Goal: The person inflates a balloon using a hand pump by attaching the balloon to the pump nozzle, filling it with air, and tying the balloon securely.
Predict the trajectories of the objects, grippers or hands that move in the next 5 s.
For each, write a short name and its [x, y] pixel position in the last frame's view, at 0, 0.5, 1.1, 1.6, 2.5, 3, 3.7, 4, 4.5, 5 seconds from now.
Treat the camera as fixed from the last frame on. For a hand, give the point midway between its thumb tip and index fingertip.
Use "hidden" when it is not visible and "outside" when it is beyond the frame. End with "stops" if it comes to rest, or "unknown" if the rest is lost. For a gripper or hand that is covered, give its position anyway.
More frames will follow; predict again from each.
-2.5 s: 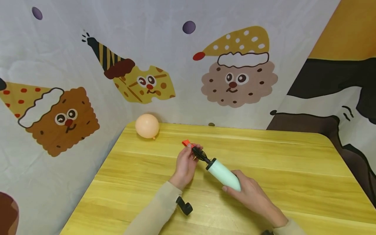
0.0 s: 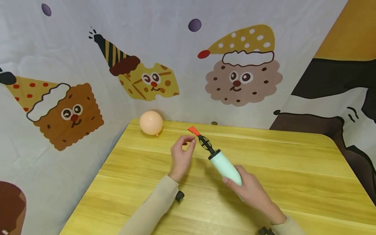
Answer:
right hand: [228, 174] [227, 174] [226, 175] [223, 177] [234, 172] [234, 169] [235, 169] [234, 168] [233, 169] [231, 169]

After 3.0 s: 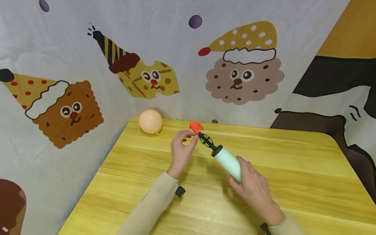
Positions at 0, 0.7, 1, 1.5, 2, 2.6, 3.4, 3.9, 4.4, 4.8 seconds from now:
mint green hand pump: [226, 161] [224, 161] [224, 160] [224, 161] [224, 160] [214, 166] [209, 174] [215, 181] [208, 170] [216, 186]
red balloon: [196, 127] [192, 131] [192, 131] [190, 134] [193, 127] [184, 131] [171, 126] [169, 122] [172, 120] [150, 120]
left hand: [198, 135] [194, 138] [193, 139] [192, 143] [191, 137] [192, 132] [184, 136] [182, 132] [183, 131] [164, 130]
right hand: [235, 168] [235, 168] [235, 167] [234, 168] [231, 168] [220, 176] [214, 182] [219, 188] [212, 180] [220, 194]

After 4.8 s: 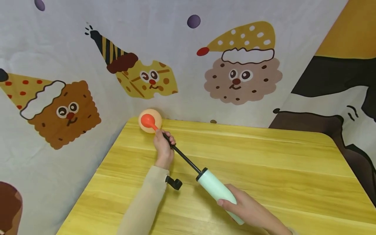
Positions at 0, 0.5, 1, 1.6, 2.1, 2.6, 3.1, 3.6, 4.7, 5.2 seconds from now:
mint green hand pump: [214, 187] [203, 172] [210, 184] [202, 173] [205, 170] [203, 172] [205, 177] [210, 180] [209, 179] [201, 170]
red balloon: [148, 121] [164, 126] [142, 124] [159, 126] [173, 136] [174, 138] [151, 119] [155, 120] [154, 122] [164, 126]
left hand: [163, 130] [176, 139] [157, 132] [173, 139] [179, 135] [181, 139] [167, 130] [172, 132] [171, 133] [177, 138]
right hand: [218, 195] [207, 182] [214, 192] [208, 185] [208, 183] [205, 185] [208, 188] [213, 191] [213, 187] [206, 181]

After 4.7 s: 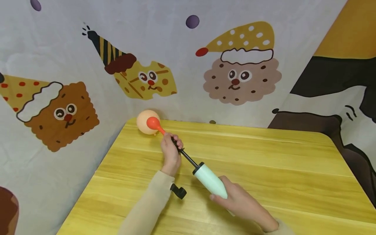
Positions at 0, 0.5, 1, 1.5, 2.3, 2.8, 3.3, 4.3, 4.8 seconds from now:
mint green hand pump: [209, 180] [200, 171] [209, 184] [199, 173] [206, 181] [202, 175] [209, 184] [211, 186] [203, 176]
red balloon: [153, 123] [163, 127] [151, 121] [163, 129] [154, 127] [153, 124] [151, 125] [146, 122] [160, 125]
left hand: [170, 134] [177, 139] [166, 134] [178, 141] [170, 140] [169, 137] [167, 137] [164, 134] [178, 139]
right hand: [213, 188] [206, 182] [213, 192] [203, 182] [210, 190] [207, 186] [213, 192] [215, 194] [207, 184]

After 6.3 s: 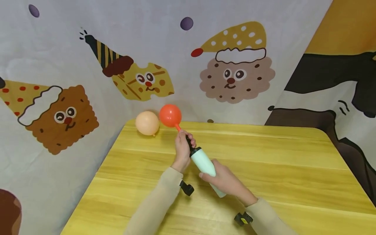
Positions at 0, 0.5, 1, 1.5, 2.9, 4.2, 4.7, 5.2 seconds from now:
mint green hand pump: [203, 164] [208, 174] [208, 173] [203, 166] [203, 170] [201, 174] [210, 181] [201, 170]
red balloon: [170, 116] [160, 108] [166, 110] [169, 120] [164, 116] [160, 118] [156, 114] [166, 120]
left hand: [186, 132] [176, 124] [181, 126] [186, 135] [179, 133] [173, 132] [169, 128] [181, 137]
right hand: [204, 171] [209, 182] [208, 181] [205, 175] [204, 179] [202, 183] [210, 188] [202, 177]

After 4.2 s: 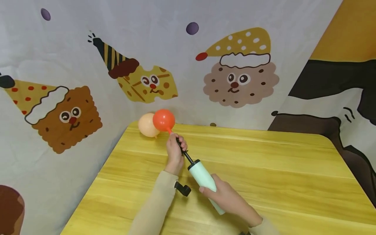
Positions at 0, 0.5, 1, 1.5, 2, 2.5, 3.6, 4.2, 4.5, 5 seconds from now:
mint green hand pump: [203, 178] [212, 184] [203, 173] [208, 181] [207, 182] [199, 172] [202, 171] [209, 183] [209, 185] [201, 173]
red balloon: [164, 120] [159, 116] [169, 122] [156, 117] [160, 121] [169, 126] [164, 119] [147, 118] [150, 117] [163, 125]
left hand: [176, 135] [172, 130] [184, 139] [173, 132] [176, 135] [182, 140] [181, 136] [166, 130] [167, 132] [182, 141]
right hand: [204, 186] [212, 192] [204, 180] [209, 188] [208, 188] [200, 179] [203, 179] [210, 188] [210, 190] [202, 179]

